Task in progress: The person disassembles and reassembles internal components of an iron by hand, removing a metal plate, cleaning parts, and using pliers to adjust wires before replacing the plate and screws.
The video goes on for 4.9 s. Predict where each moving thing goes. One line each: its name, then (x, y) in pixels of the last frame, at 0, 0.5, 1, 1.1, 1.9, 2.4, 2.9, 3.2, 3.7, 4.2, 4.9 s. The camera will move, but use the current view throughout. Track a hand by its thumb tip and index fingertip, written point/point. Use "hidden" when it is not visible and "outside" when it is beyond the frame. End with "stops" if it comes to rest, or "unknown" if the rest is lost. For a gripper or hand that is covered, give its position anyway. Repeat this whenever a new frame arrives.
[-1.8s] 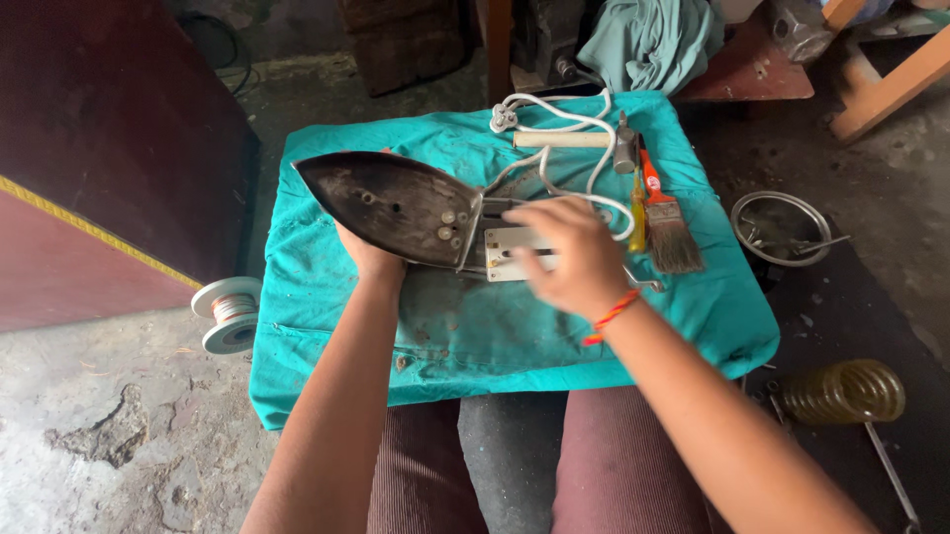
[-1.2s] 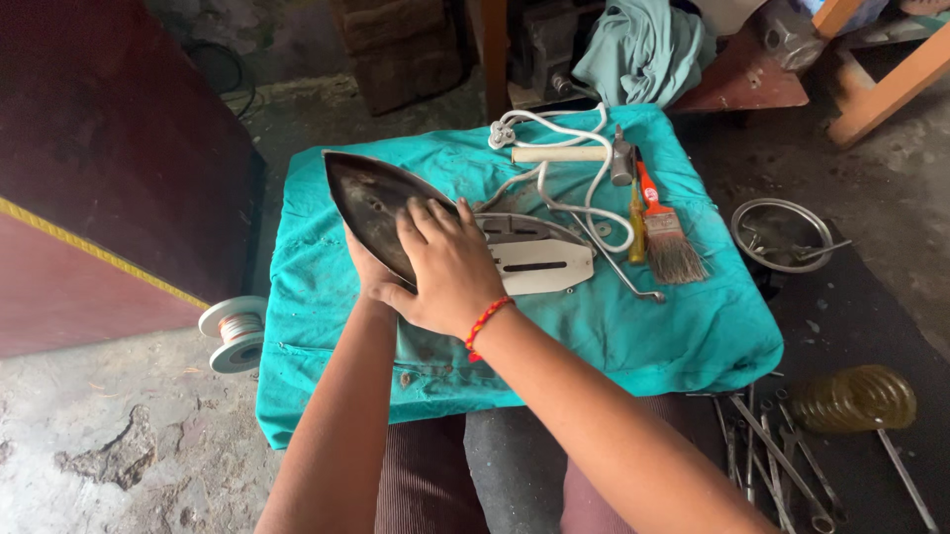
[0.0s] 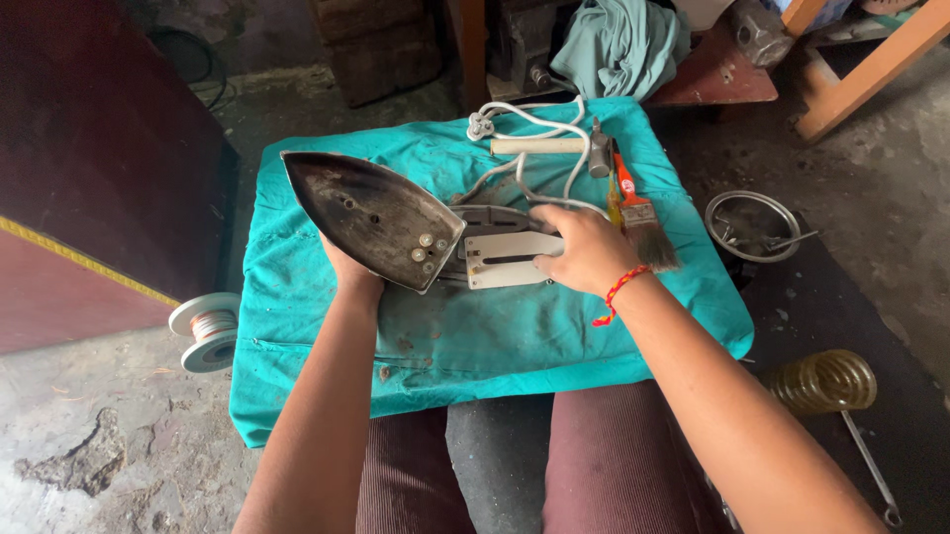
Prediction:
metal iron cover with black handle: (376, 218) (380, 220) (378, 221) (379, 223) (376, 219) (376, 220) (378, 219) (375, 218) (375, 219) (308, 248) (305, 261)
white slotted heating element plate: (512, 258) (518, 261) (671, 143) (685, 159) (650, 210) stops
small slotted metal block: (490, 224) (490, 224) (490, 224) (490, 224) (490, 224) (490, 224) (490, 224) (490, 224) (490, 224) (490, 224) (497, 194)
left hand: (348, 199)/(353, 180) (344, 199)/(356, 175) (350, 200)/(354, 174) (353, 199)/(354, 173) (342, 199)/(358, 176) (349, 199)/(356, 178) (346, 201)/(355, 181) (348, 202)/(356, 181) (344, 201)/(354, 177) (313, 214)/(333, 198) (253, 243)/(285, 212)
right hand: (540, 260)/(535, 214) (531, 252)/(519, 225) (707, 143)/(707, 126) (720, 159)/(723, 148) (563, 286)/(568, 273) (578, 252)/(583, 248) (605, 194)/(612, 192) (594, 195)/(594, 191) (526, 281)/(541, 277) (602, 191)/(607, 191) (441, 282)/(428, 221)

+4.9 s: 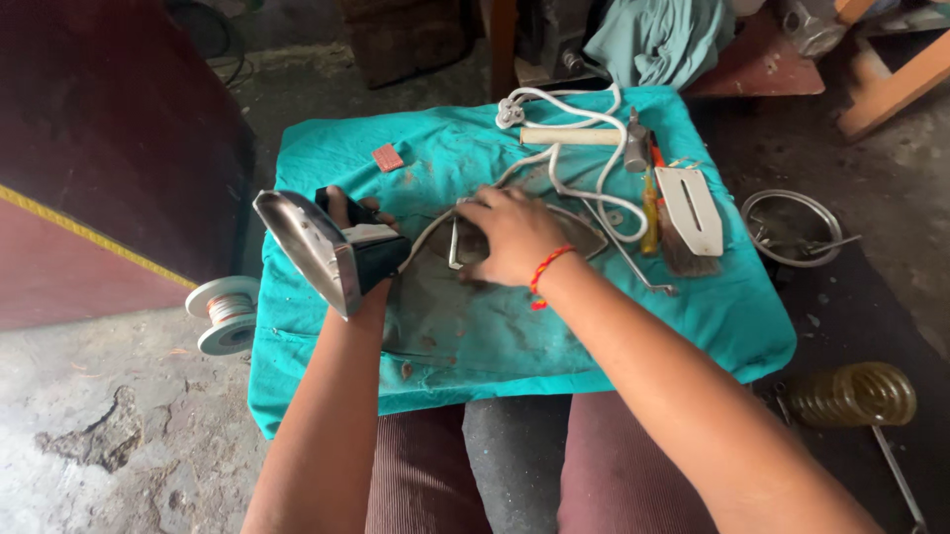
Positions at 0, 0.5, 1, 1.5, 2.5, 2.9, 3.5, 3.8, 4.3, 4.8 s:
metal iron cover with black handle: (327, 249) (340, 242) (341, 239) (347, 236) (347, 240) (351, 238) (396, 228) (391, 226) (401, 229) (418, 218)
grey iron soleplate: (520, 237) (520, 237) (520, 237) (520, 237) (509, 240) (519, 205) (549, 220) stops
small slotted metal block: (535, 193) (544, 166) (498, 227) (507, 222) (490, 172) stops
piece of dark sandpaper: hidden hidden hidden hidden hidden (473, 245) (492, 256) (494, 233) (431, 220) (410, 198)
left hand: (274, 229)/(308, 198) (344, 199)/(381, 213) (333, 205)/(365, 193) (336, 208)/(363, 191) (334, 216)/(354, 190) (332, 219)/(353, 195) (355, 201)/(379, 176) (364, 194)/(383, 167) (369, 196)/(389, 164) (399, 201)/(415, 181)
right hand: (467, 276)/(456, 212) (554, 177)/(546, 158) (518, 252)/(505, 239) (522, 236)/(525, 211) (507, 246)/(504, 230) (526, 201)/(533, 199) (503, 275)/(485, 256) (516, 216)/(512, 212) (429, 274)/(418, 271) (428, 260)/(409, 249)

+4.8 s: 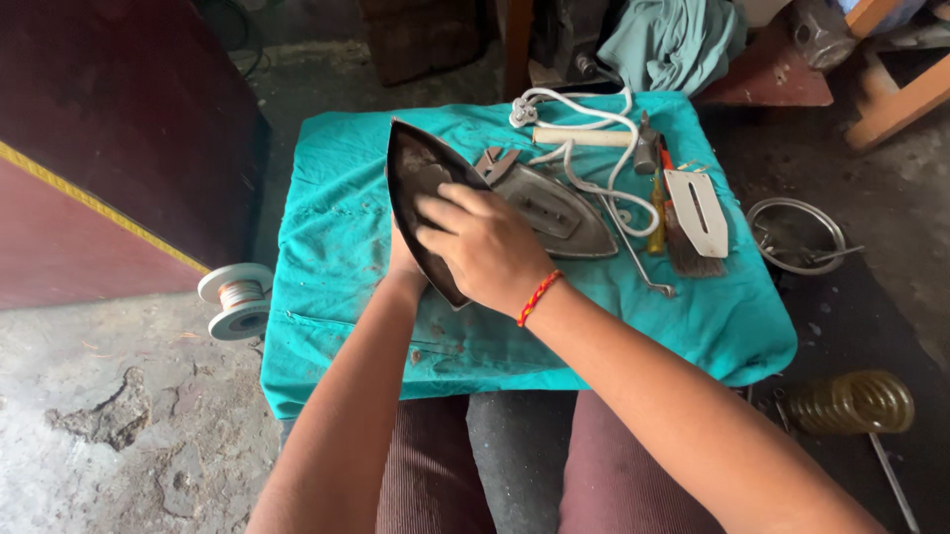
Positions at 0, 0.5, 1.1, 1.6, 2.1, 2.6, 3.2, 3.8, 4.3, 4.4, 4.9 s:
metal iron cover with black handle: (430, 208) (439, 195) (454, 172) (456, 203) (461, 223) (483, 215) (480, 211) (481, 223) stops
left hand: (412, 190)/(428, 171) (422, 193)/(429, 172) (437, 193)/(375, 164) (428, 204)/(424, 186) (444, 214)/(446, 184) (467, 213)/(483, 163) (489, 196)/(481, 178) (491, 175)/(475, 179) stops
right hand: (442, 245)/(424, 233) (433, 259)/(417, 232) (534, 220)/(510, 213) (490, 254)/(478, 248) (511, 243)/(490, 228) (468, 281)/(462, 279) (490, 262)/(469, 266) (515, 260)/(503, 259) (526, 238)/(510, 234) (525, 244)/(508, 237) (506, 241)/(491, 241)

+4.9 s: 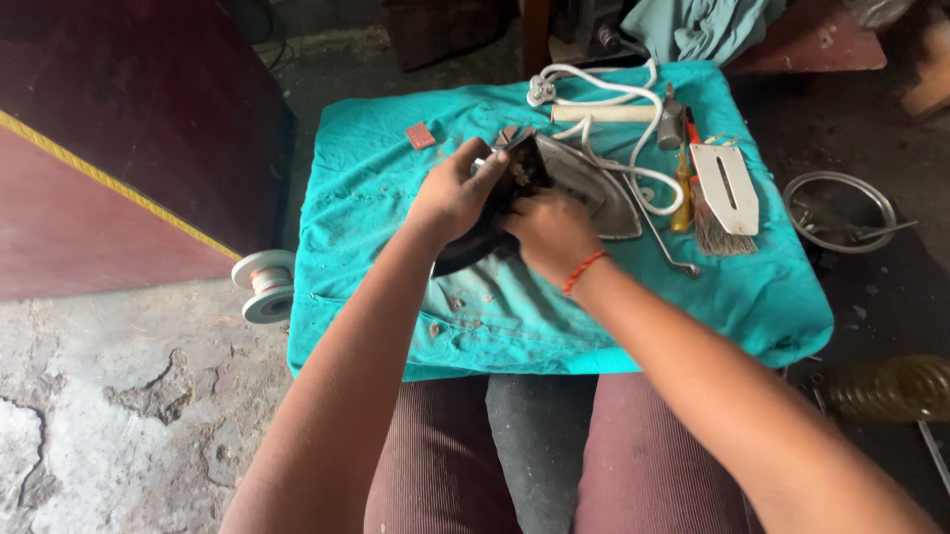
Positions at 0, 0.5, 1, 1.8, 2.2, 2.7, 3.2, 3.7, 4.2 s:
right hand: (518, 226)/(504, 227) (497, 251)/(484, 251) (477, 260)/(463, 262) (500, 251)/(487, 251) (476, 269)/(461, 274) (509, 235)/(495, 236) (458, 260)/(444, 260) (472, 268)/(453, 263) (510, 232)/(497, 233)

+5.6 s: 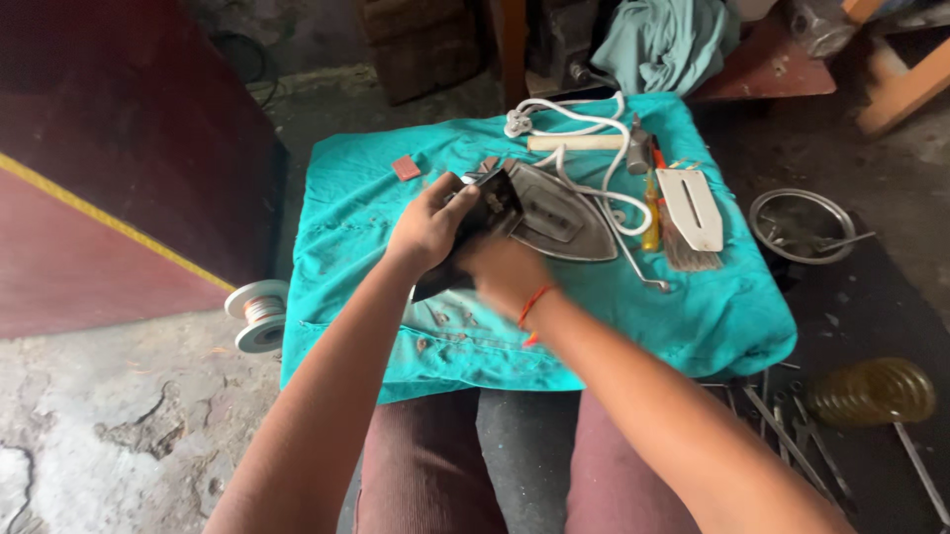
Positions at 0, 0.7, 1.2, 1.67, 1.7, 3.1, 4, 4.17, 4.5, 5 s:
piece of dark sandpaper: hidden hidden hidden hidden hidden hidden (499, 225) (524, 214) (513, 213) (476, 228)
right hand: (470, 271)/(458, 272) (471, 267)/(464, 269) (483, 258)/(472, 258) (470, 272)/(452, 273) (474, 269)/(456, 269) (469, 265)/(464, 270) (503, 226)/(496, 217) (537, 208)/(525, 193) (544, 212)/(528, 190) (459, 226)/(458, 211)

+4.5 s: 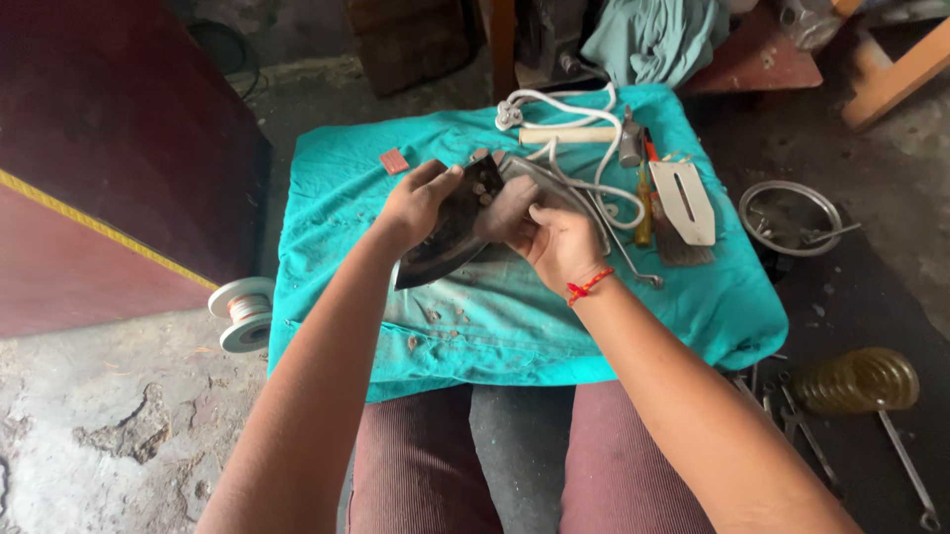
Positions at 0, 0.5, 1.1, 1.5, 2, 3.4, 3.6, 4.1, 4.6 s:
metal iron cover with black handle: (450, 225) (445, 225) (447, 215) (445, 213) stops
piece of dark sandpaper: (505, 209) (467, 224) hidden hidden hidden hidden hidden hidden hidden
right hand: (536, 208)/(519, 186) (450, 222)/(449, 207) (464, 238)/(443, 222) (442, 237)/(437, 216) (438, 228)/(428, 218) (434, 234)/(425, 225) (431, 244)/(419, 239) (432, 243)/(423, 238) (442, 242)/(426, 233)

